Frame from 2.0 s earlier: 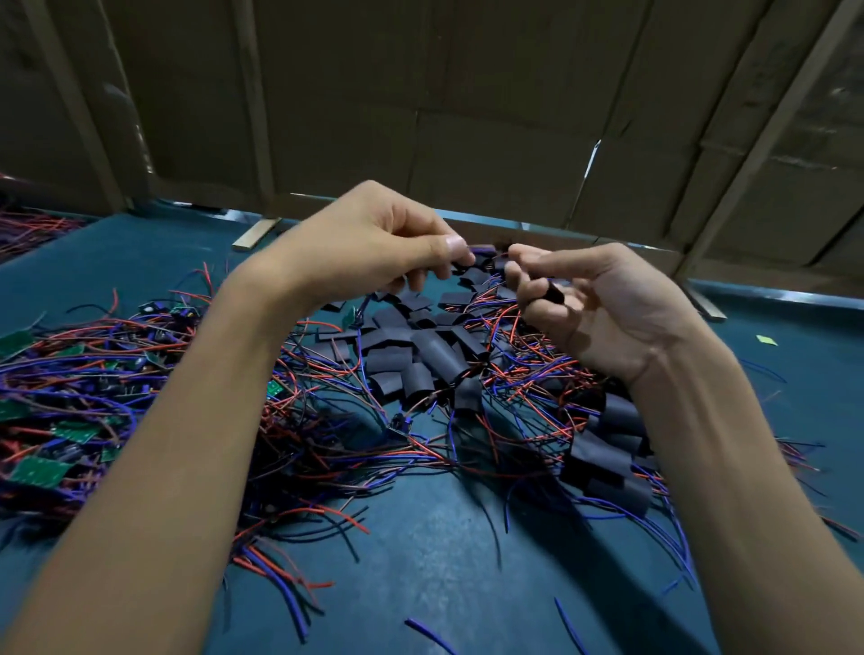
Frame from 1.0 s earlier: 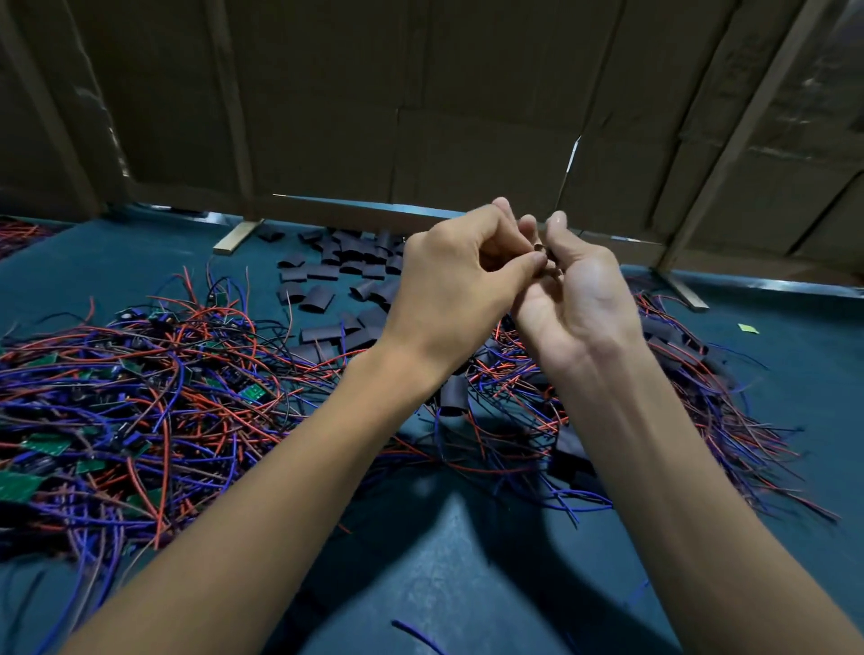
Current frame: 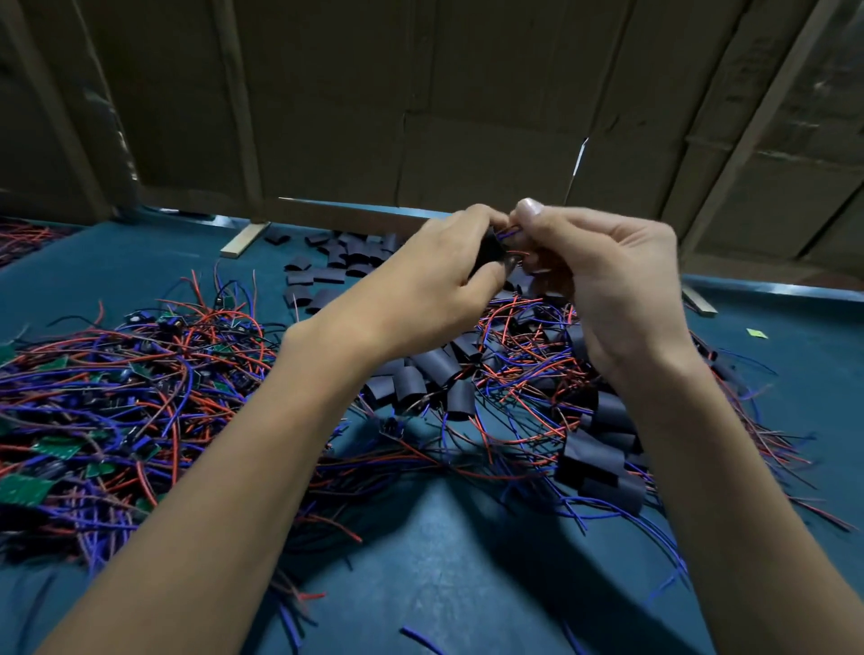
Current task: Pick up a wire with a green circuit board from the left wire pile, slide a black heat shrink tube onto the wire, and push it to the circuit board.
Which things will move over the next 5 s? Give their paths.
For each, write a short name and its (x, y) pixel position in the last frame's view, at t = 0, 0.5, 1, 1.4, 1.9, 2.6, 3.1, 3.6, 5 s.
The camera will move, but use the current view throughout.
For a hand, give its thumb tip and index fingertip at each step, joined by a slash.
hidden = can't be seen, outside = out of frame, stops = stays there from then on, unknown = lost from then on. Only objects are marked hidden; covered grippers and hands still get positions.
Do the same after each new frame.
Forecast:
green circuit board with wires: (508, 236) (514, 242) (515, 311) (508, 306) (528, 313) (538, 321) (488, 253) (488, 245) hidden
black heat shrink tube: (489, 251) (499, 279) (515, 268) (508, 271) (531, 277) (544, 294) (484, 228) (472, 228) hidden
left hand: (504, 264)/(512, 240) (532, 299)/(527, 290) (540, 275)/(564, 285) (530, 239)/(585, 278) (547, 243)/(593, 278) (565, 261)/(602, 281) (491, 204)/(521, 201) (468, 180)/(498, 178) (417, 359)/(435, 330)
right hand: (527, 211)/(512, 226) (601, 162)/(580, 180) (638, 136)/(613, 155) (626, 151)/(618, 166) (605, 180)/(595, 176) (624, 164)/(618, 180) (547, 203)/(563, 258) (498, 278)/(519, 256) (440, 359)/(432, 325)

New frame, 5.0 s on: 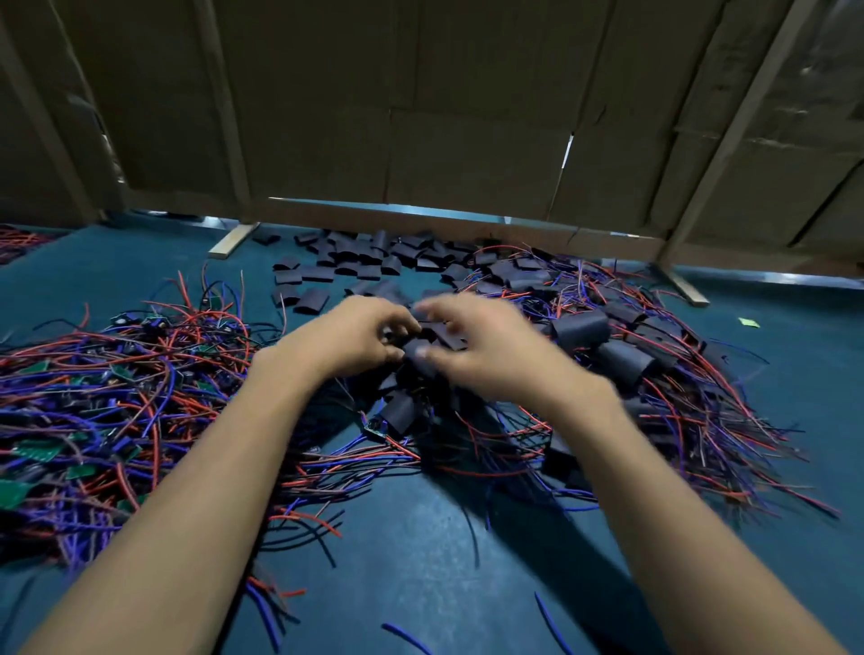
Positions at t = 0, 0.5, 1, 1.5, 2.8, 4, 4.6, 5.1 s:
green circuit board with wires: hidden hidden hidden (377, 422) (323, 152) (380, 106) (457, 194) (461, 235)
black heat shrink tube: hidden (380, 320) (464, 246) (561, 217) (438, 322) (442, 299) (472, 267) (488, 267)
left hand: (404, 355)/(422, 325) (375, 329)/(375, 319) (438, 279)/(445, 271) (361, 465)/(368, 421) (324, 141)/(336, 163) (377, 118)/(403, 123) (473, 220)/(455, 204) (475, 226)/(466, 249)
right hand: (424, 353)/(416, 320) (435, 378)/(441, 372) (435, 256)/(424, 264) (543, 189)/(532, 210) (417, 350)/(429, 350) (411, 321)/(424, 337) (435, 276)/(458, 302) (445, 278)/(471, 287)

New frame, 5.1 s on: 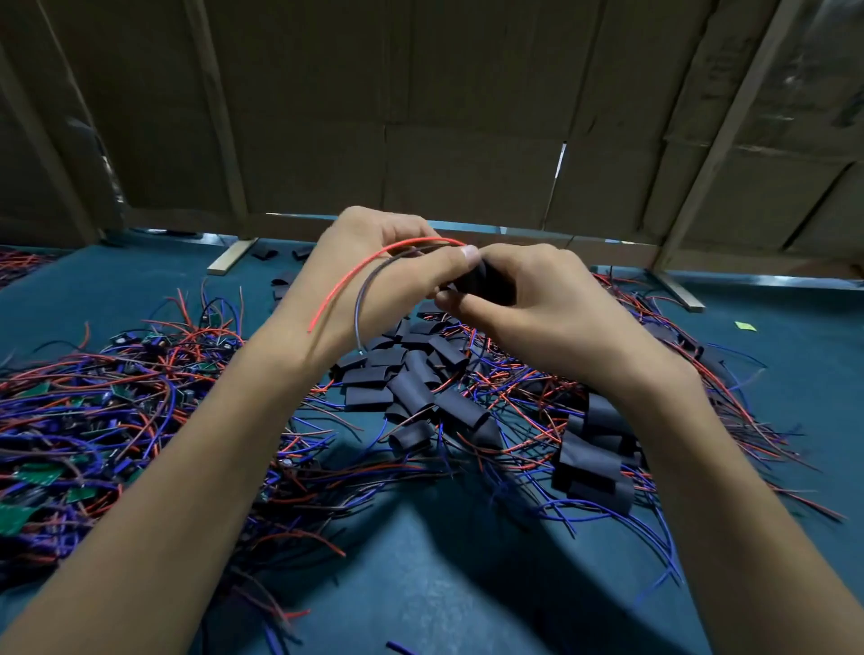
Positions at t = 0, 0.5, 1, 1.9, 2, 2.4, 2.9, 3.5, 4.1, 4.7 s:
green circuit board with wires: (456, 251) (540, 235) hidden hidden hidden hidden hidden hidden hidden hidden
black heat shrink tube: (483, 281) (565, 246) hidden hidden hidden hidden hidden hidden hidden hidden
green circuit board with wires: hidden hidden hidden (344, 338) (374, 353) (407, 347) (481, 314) (471, 232) (665, 188) hidden
black heat shrink tube: (410, 392) (410, 392) (410, 392) (538, 149) (560, 134) (517, 172) (617, 142) (503, 217) (664, 192) hidden
left hand: (470, 242)/(461, 264) (395, 319)/(420, 288) (318, 391)/(312, 378) (428, 170)/(447, 176) (443, 200)/(470, 199) (483, 220)/(468, 208) (475, 338)/(483, 334) (453, 241)/(461, 185) (384, 293)/(381, 258) (316, 332)/(312, 331)
right hand: (442, 293)/(468, 301) (528, 252)/(536, 260) (473, 305)/(454, 280) (544, 159)/(532, 162) (562, 149)/(553, 150) (518, 189)/(509, 185) (597, 157)/(602, 152) (496, 215)/(494, 228) (648, 200)/(656, 188) (445, 427)/(470, 400)

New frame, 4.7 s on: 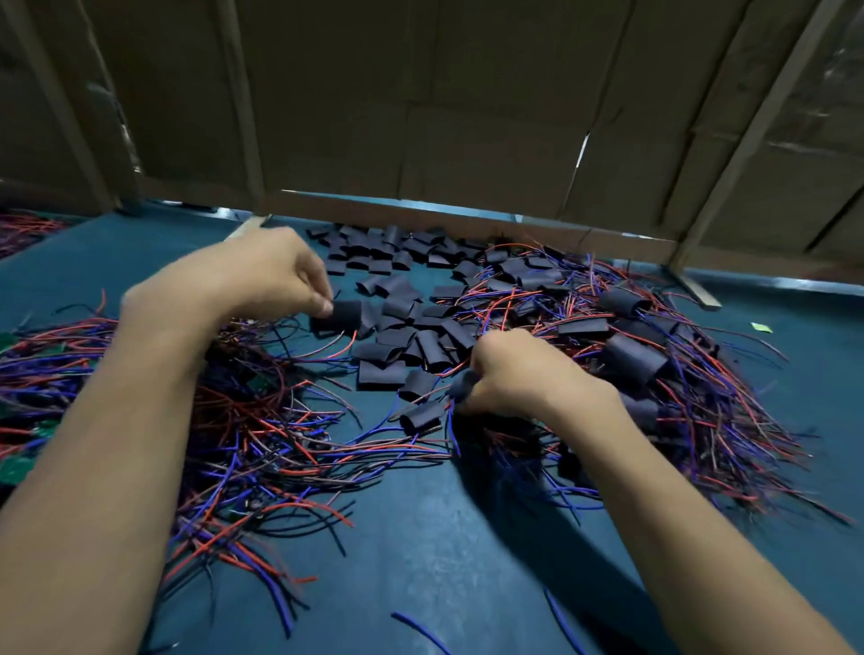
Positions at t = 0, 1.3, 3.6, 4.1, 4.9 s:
green circuit board with wires: (328, 305) (360, 315) (569, 249) (519, 271) (489, 297)
black heat shrink tube: (463, 388) (473, 402) hidden hidden (615, 220)
left hand: (331, 308)/(327, 307) (409, 241)/(419, 246) (556, 248)/(548, 270) (534, 218)/(540, 242) (515, 276)/(551, 287)
right hand: (456, 410)/(482, 385) (480, 419)/(482, 400) unknown

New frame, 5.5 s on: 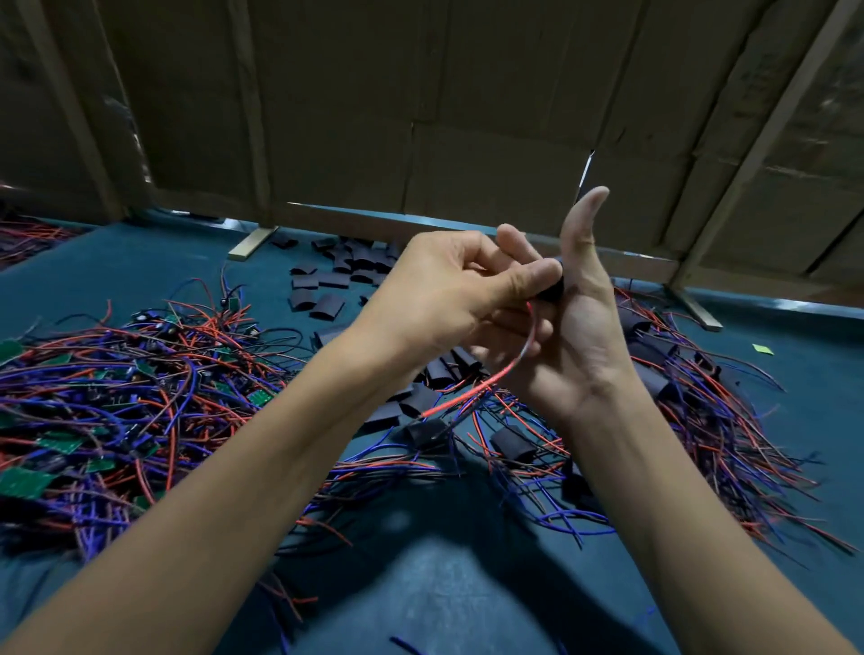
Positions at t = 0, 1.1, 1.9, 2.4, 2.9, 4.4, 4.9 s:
green circuit board with wires: hidden hidden hidden hidden (468, 340) (508, 258) (449, 266)
black heat shrink tube: hidden hidden (499, 255) (540, 234) (481, 270) (569, 222) (623, 208)
left hand: (548, 276)/(529, 290) (386, 357)/(383, 367) (403, 316)/(399, 305) (337, 324)/(331, 330) (463, 166)/(464, 159) (519, 285)/(520, 293) (476, 214)/(494, 252)
right hand: (586, 191)/(490, 244) (555, 305)/(598, 282) (493, 256)/(489, 258) (535, 233)/(530, 230) (482, 283)/(469, 252) (576, 203)/(555, 218) (620, 191)/(605, 206)

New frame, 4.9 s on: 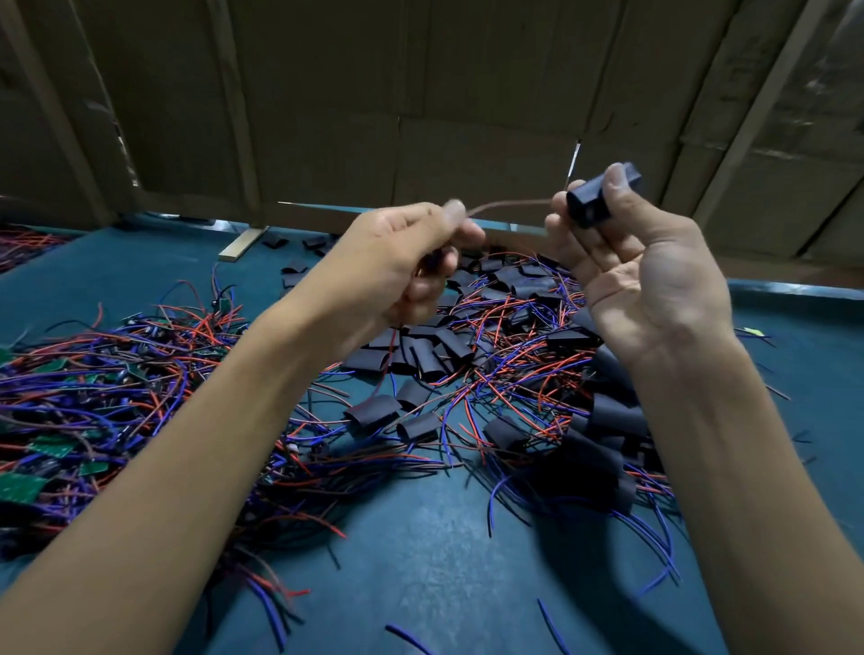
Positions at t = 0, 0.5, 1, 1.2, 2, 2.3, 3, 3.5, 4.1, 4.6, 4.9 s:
green circuit board with wires: (432, 258) (303, 168) (319, 173) (318, 174) (319, 199) (315, 193) (478, 228) (495, 224) (475, 246) (480, 251) (508, 239)
black heat shrink tube: (602, 194) (469, 324) (461, 334) (461, 334) (431, 374) (436, 344) (491, 250) (499, 251) (506, 268) (506, 266) (533, 248)
left hand: (457, 206)/(476, 243) (303, 110)/(329, 119) (335, 111)/(353, 123) (335, 115)/(354, 127) (306, 157)/(346, 163) (290, 149)/(338, 157) (484, 199)/(502, 202) (482, 219)/(496, 209) (462, 240)/(462, 234) (471, 241)/(466, 242) (469, 197)/(482, 233)
right hand: (598, 178)/(585, 193) (474, 352)/(473, 330) (464, 372)/(440, 320) (466, 375)/(440, 320) (445, 410)/(410, 355) (450, 377)/(422, 338) (476, 273)/(479, 239) (486, 281)/(492, 248) (509, 278)/(486, 259) (512, 268)/(492, 248) (524, 252)/(518, 231)

